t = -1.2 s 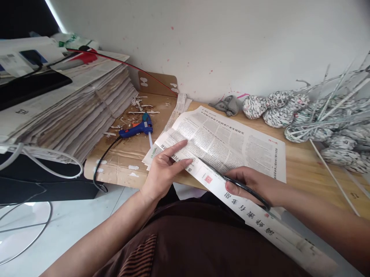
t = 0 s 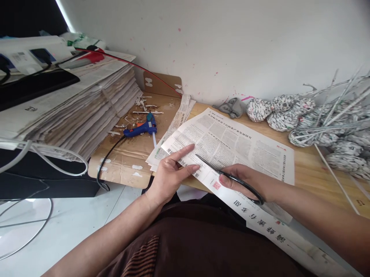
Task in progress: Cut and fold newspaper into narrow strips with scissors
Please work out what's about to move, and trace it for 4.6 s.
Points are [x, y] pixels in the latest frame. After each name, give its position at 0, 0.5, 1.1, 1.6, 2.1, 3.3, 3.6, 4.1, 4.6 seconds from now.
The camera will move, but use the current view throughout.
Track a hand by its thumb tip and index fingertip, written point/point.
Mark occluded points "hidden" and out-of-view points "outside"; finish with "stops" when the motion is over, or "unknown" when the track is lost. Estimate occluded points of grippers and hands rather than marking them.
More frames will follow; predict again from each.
black scissors: [230, 178] [232, 180] [229, 179] [227, 176] [225, 176] [213, 169] [209, 168] [202, 168] [190, 165]
large newspaper sheet: [232, 150] [236, 151] [238, 151] [239, 151] [240, 151] [241, 151] [240, 150] [239, 151] [234, 151]
folded newspaper strip: [252, 215] [253, 216] [251, 217] [253, 216] [251, 214] [243, 212] [239, 210] [231, 208] [216, 203]
left hand: [199, 166]/[193, 146] [194, 161]/[188, 144] [196, 163]/[190, 145] [198, 165]/[193, 145] [191, 159]/[186, 142] [192, 165]/[188, 141] [189, 164]/[186, 141] [181, 160]/[183, 144] [173, 160]/[178, 142]
right hand: [213, 180]/[229, 192] [215, 185]/[232, 193] [213, 188]/[230, 192] [208, 182]/[225, 189] [211, 184]/[228, 188] [199, 179]/[219, 183] [197, 177]/[214, 183] [192, 181]/[213, 181] [184, 178]/[200, 181]

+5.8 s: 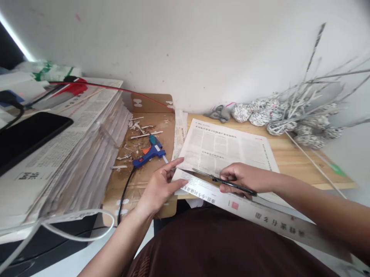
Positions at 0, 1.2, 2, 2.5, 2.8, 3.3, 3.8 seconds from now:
black scissors: [222, 182] [266, 146] [286, 152] stops
folded newspaper strip: [249, 210] [224, 200] [242, 187] [229, 163] [235, 165] [221, 164] [223, 166]
left hand: [189, 181]/[182, 160] [193, 183]/[178, 159] [217, 161]/[207, 137] [194, 127]/[192, 122] [251, 167]/[239, 152] [225, 149]/[214, 147] [232, 158]/[224, 165]
right hand: [217, 194]/[233, 189] [266, 151]/[269, 152] [252, 210]/[231, 180] [248, 179]/[250, 193] [245, 176]/[247, 187] [235, 185]/[232, 195] [234, 180]/[229, 194]

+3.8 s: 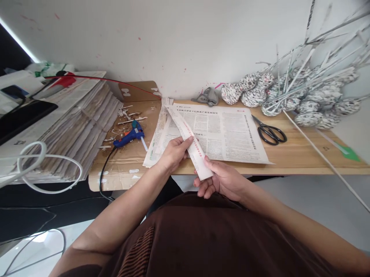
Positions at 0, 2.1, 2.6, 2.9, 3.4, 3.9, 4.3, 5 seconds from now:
black scissors: [268, 132] [235, 161] [221, 176] [221, 174] [221, 170] [219, 177] [221, 176] [231, 180]
folded newspaper strip: [191, 144] hidden hidden [189, 123] [191, 129] [191, 133] [193, 136] [195, 140]
right hand: [201, 158]/[195, 170] [226, 179]/[218, 172] [224, 176]/[205, 185] [219, 172]/[206, 182] [227, 159]/[203, 180] [213, 168]/[210, 188] [217, 163]/[206, 185] [224, 171]/[225, 193]

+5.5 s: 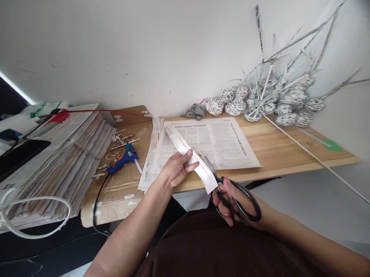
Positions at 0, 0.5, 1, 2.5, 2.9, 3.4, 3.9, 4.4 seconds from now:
black scissors: [227, 191] [228, 191] [228, 186] [227, 183] [226, 182] [225, 182] [223, 183] [222, 183]
folded newspaper strip: [192, 159] [192, 157] [197, 160] [204, 169] [206, 172] [206, 174] [208, 177] [206, 178]
left hand: [191, 152]/[193, 153] [187, 149]/[191, 150] [194, 153]/[198, 156] [196, 154]/[200, 154] [194, 152]/[200, 153] [194, 152]/[199, 154] [192, 151]/[198, 152] [187, 150]/[197, 151]
right hand: [224, 177]/[215, 205] [223, 179]/[217, 206] [224, 176]/[222, 202] [221, 175]/[226, 201] [220, 170]/[220, 199] [218, 171]/[219, 200] unknown

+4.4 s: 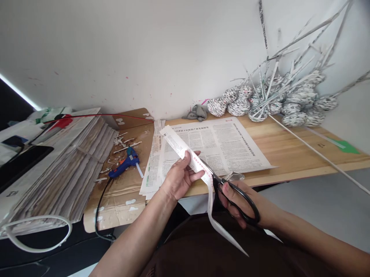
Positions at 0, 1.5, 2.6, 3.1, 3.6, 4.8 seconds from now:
black scissors: [225, 190] [224, 193] [220, 192] [218, 192] stops
folded newspaper strip: [209, 183] [206, 186] [199, 198] [199, 201] [198, 203] [187, 204]
left hand: [189, 154]/[199, 155] [191, 156]/[196, 158] [195, 161]/[195, 163] [188, 156]/[193, 158] [191, 158]/[193, 160] [191, 158]/[193, 162]
right hand: [221, 182]/[227, 207] [215, 182]/[224, 207] [210, 178]/[214, 206] [209, 182]/[215, 207] [208, 183]/[218, 208] [210, 184]/[215, 209]

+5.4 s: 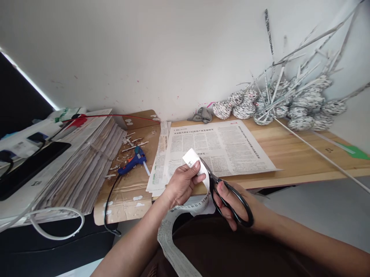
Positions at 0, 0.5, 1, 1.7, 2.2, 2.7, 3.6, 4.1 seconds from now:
black scissors: [223, 192] [224, 193] [224, 194] [229, 187] [255, 159] [260, 159] [253, 161] [251, 163]
folded newspaper strip: [188, 209] [190, 214] [191, 224] [195, 218] [167, 166] [133, 79] [158, 162] [160, 148]
left hand: [202, 162]/[201, 164] [203, 163]/[203, 165] [206, 167]/[208, 174] [206, 167]/[208, 170] [146, 101]/[148, 109] [90, 40]/[92, 51] [153, 177]/[157, 182] [158, 162]/[158, 168]
right hand: [217, 181]/[219, 207] [217, 179]/[215, 206] [219, 179]/[215, 207] [225, 176]/[223, 200] [247, 151]/[247, 169] [250, 150]/[251, 167] [239, 157]/[248, 172] [238, 160]/[247, 173]

